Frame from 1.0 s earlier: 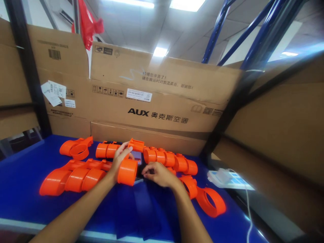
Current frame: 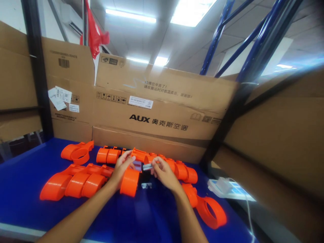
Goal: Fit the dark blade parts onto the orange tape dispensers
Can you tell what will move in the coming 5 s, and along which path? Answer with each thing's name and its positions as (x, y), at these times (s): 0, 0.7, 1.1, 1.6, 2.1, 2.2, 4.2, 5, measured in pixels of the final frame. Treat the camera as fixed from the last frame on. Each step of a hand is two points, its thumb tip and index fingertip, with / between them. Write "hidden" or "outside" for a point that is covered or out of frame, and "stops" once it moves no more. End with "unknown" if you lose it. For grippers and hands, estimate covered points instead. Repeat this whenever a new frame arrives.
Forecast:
orange tape dispenser: (132, 175) (133, 177) (135, 178) (132, 178) (135, 179) (135, 178) (129, 171) (137, 183)
silver metal blade: (147, 167) (152, 155) (152, 155) (152, 157) (149, 156) (148, 154) (134, 146) (144, 154)
black plastic blade piece: hidden hidden hidden hidden hidden hidden (149, 163) (145, 158)
left hand: (135, 156)/(135, 152) (136, 156)/(135, 151) (138, 157)/(137, 153) (137, 156)/(137, 155) (139, 158)/(137, 154) (138, 157)/(136, 153) (131, 151)/(131, 148) (142, 163)/(141, 155)
right hand: (152, 162)/(152, 165) (157, 157)/(158, 156) (154, 157)/(156, 154) (154, 159)/(155, 156) (151, 158)/(153, 154) (152, 157)/(154, 152) (152, 166)/(153, 168) (151, 162)/(152, 158)

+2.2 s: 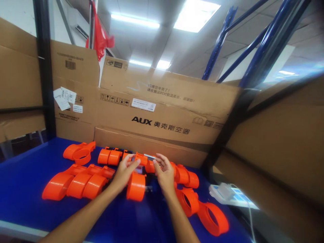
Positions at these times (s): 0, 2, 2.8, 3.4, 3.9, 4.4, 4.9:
orange tape dispenser: (137, 181) (131, 174) (138, 186) stops
silver metal blade: (149, 157) (135, 148) (146, 157) (140, 155) stops
black plastic blade piece: hidden (150, 166) (147, 161) (140, 159) stops
dark blue plastic piece: hidden hidden hidden hidden hidden (157, 165) (149, 163)
left hand: (140, 160)/(138, 155) (133, 153)/(132, 150) (144, 166)/(142, 157) (141, 162)/(139, 158) stops
right hand: (154, 160)/(156, 155) (153, 170)/(155, 171) (153, 165)/(153, 161) (153, 170)/(151, 171) (156, 181)/(155, 182) (156, 163)/(158, 162) (148, 166)/(151, 164)

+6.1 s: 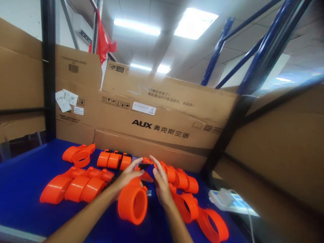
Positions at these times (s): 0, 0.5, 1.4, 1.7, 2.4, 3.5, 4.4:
orange tape dispenser: (134, 196) (133, 201) (129, 189) (136, 194) (142, 188) (149, 180) (142, 171)
dark blue plastic piece: (148, 169) (143, 169) (133, 159) (137, 161) (136, 159) (137, 163) hidden
dark blue plastic piece: hidden hidden hidden hidden (148, 164) (149, 165) (148, 171)
left hand: (144, 169)/(143, 158) (145, 172)/(148, 163) (133, 157)/(140, 158) (136, 160)/(144, 162) (136, 159)/(143, 161) (139, 165)/(137, 156) (137, 165)/(136, 152)
right hand: (154, 167)/(151, 157) (147, 169)/(147, 165) (146, 197)/(142, 193) (154, 180)/(153, 181) (157, 163)/(147, 159) (152, 170)/(151, 161) (146, 177)/(150, 160)

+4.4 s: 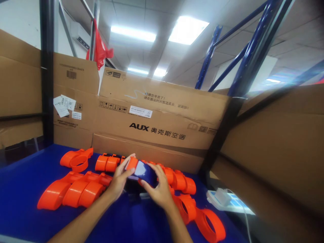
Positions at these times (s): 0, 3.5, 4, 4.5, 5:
orange tape dispenser: (139, 173) (92, 162) stops
orange tape dispenser: (80, 161) (80, 161) (82, 160) (99, 145) (141, 191)
right hand: (143, 179)/(147, 162) (159, 167)/(145, 166) (159, 168)/(146, 167) (153, 167)/(145, 164) (153, 169)/(148, 163)

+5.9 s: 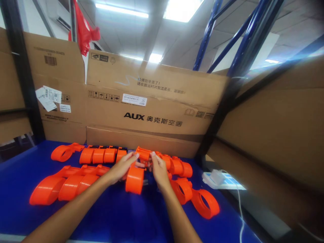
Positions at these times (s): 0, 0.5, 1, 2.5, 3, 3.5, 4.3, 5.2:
orange tape dispenser: (137, 174) (121, 172) hidden (128, 183) (129, 183) (127, 184) (121, 177) (128, 184)
silver metal blade: hidden (141, 181) (148, 158) (144, 154) (143, 153) (136, 154) (127, 148) (137, 154)
left hand: (138, 154)/(142, 156) (125, 148)/(128, 157) unknown
right hand: (152, 153)/(146, 160) (147, 178)/(146, 179) (152, 156)/(152, 156) (147, 157)/(147, 155) (151, 156)/(150, 153) (145, 159)/(143, 157) (144, 175)/(146, 175) (143, 161)/(143, 155)

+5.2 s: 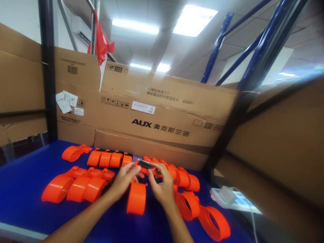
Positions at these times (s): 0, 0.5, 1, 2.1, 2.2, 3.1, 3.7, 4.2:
silver metal blade: (144, 161) (144, 163) (138, 159) stops
black plastic blade piece: (146, 165) (145, 166) (138, 163) stops
left hand: (141, 166)/(142, 166) (144, 171)/(145, 165) (139, 167)/(140, 159) (138, 166)/(138, 163) (138, 166)/(138, 163) (140, 167)/(141, 164) (139, 166)/(140, 162) (139, 165)/(139, 161)
right hand: (150, 169)/(150, 164) (150, 170)/(150, 164) (149, 171)/(147, 163) (150, 185)/(152, 186) (152, 182)/(153, 184) (150, 168)/(153, 163) (145, 171)/(146, 164) (145, 172)/(143, 165)

